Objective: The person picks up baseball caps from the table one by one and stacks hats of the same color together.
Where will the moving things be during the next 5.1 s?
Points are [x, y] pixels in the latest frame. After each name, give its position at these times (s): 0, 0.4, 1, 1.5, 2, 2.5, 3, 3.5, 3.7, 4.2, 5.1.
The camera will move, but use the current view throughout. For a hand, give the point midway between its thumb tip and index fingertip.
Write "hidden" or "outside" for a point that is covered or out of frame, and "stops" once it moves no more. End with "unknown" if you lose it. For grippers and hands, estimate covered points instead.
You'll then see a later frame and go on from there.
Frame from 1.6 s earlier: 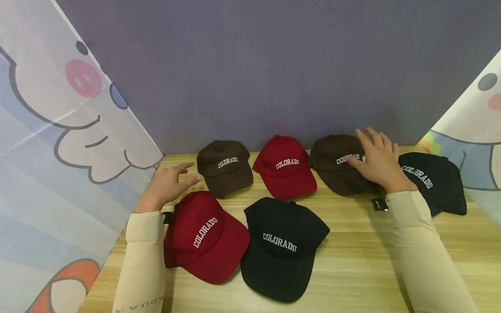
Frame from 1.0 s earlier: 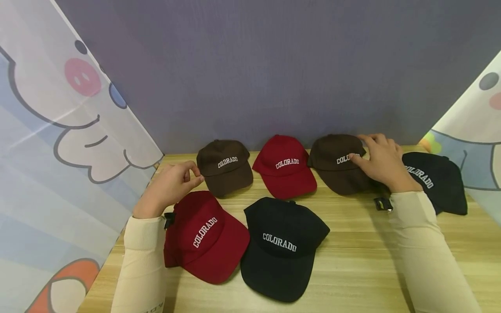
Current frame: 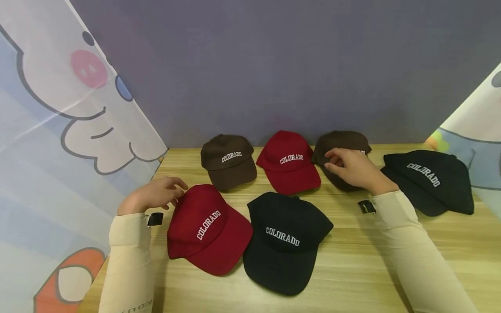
red Colorado baseball cap: [209, 229] [209, 229] [208, 229] [197, 231] [202, 227] [207, 231] [211, 232] stops
left hand: [180, 195] [179, 199] [181, 198] [189, 187] [200, 181] [212, 186] [218, 186] [216, 183] [207, 183] [198, 192] [195, 200]
right hand: [329, 162] [324, 167] [322, 169] [317, 175] [309, 184] stops

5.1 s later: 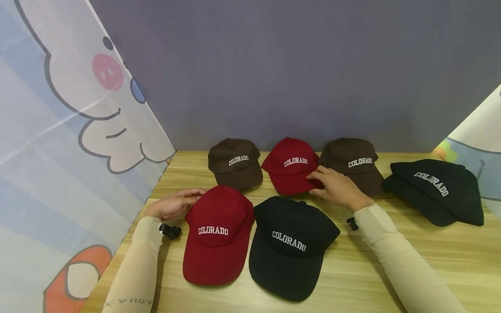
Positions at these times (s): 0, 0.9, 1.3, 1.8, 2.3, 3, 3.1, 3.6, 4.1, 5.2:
red Colorado baseball cap: [292, 165] [290, 161] [288, 163] [289, 162] [286, 159] [283, 160] [282, 159] [279, 161] [276, 164] [273, 167]
right hand: [311, 188] [315, 174] [319, 166] [321, 161] [321, 159] [320, 160] [321, 160] [320, 160] [317, 162] [310, 167]

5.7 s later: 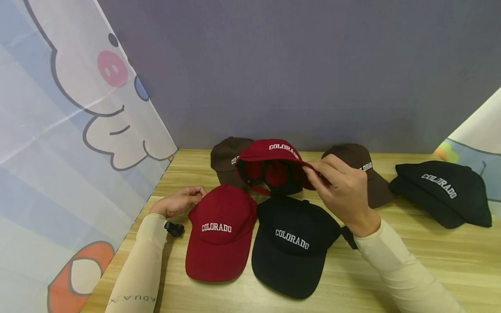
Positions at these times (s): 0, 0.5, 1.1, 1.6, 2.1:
red Colorado baseball cap: [272, 165] [268, 166] [260, 165] [254, 164] [244, 171]
right hand: [306, 166] [301, 168] [293, 167] [293, 170] [287, 178]

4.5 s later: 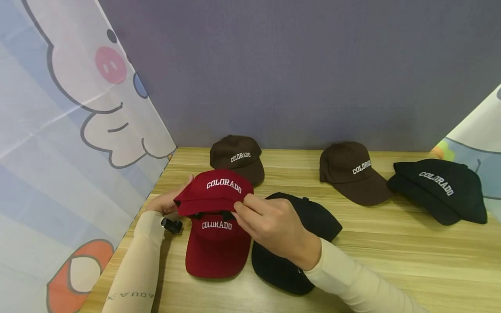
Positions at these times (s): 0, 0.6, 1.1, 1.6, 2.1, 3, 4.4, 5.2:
red Colorado baseball cap: [215, 192] [219, 200] [220, 206] [220, 211] [220, 214] [220, 217] stops
left hand: [196, 184] [197, 186] [200, 193] [202, 196] [202, 198] [204, 192] [222, 192] [220, 194]
right hand: [232, 212] [225, 222] [219, 238] [223, 249] [222, 254] [219, 259] [223, 261] [225, 263]

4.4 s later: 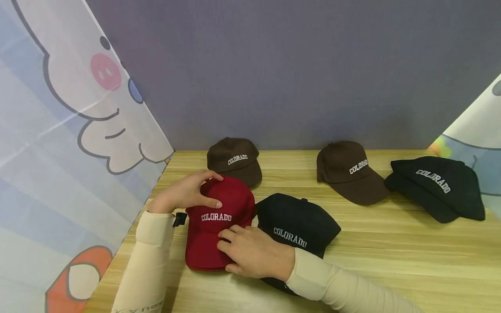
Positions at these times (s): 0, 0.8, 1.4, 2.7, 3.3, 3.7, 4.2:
left hand: [219, 195] [217, 197] [214, 198] [212, 200] [212, 196] [223, 190] [251, 198]
right hand: [221, 265] [223, 267] [222, 271] [220, 272] [227, 258] [252, 217] [321, 189]

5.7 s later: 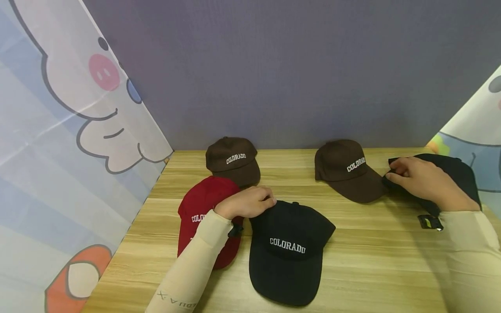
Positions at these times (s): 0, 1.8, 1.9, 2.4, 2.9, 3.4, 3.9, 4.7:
black Colorado baseball cap: [289, 250] [300, 232] stops
black Colorado baseball cap: [442, 181] hidden hidden [425, 178] [424, 178] [424, 178] [422, 170] [422, 158]

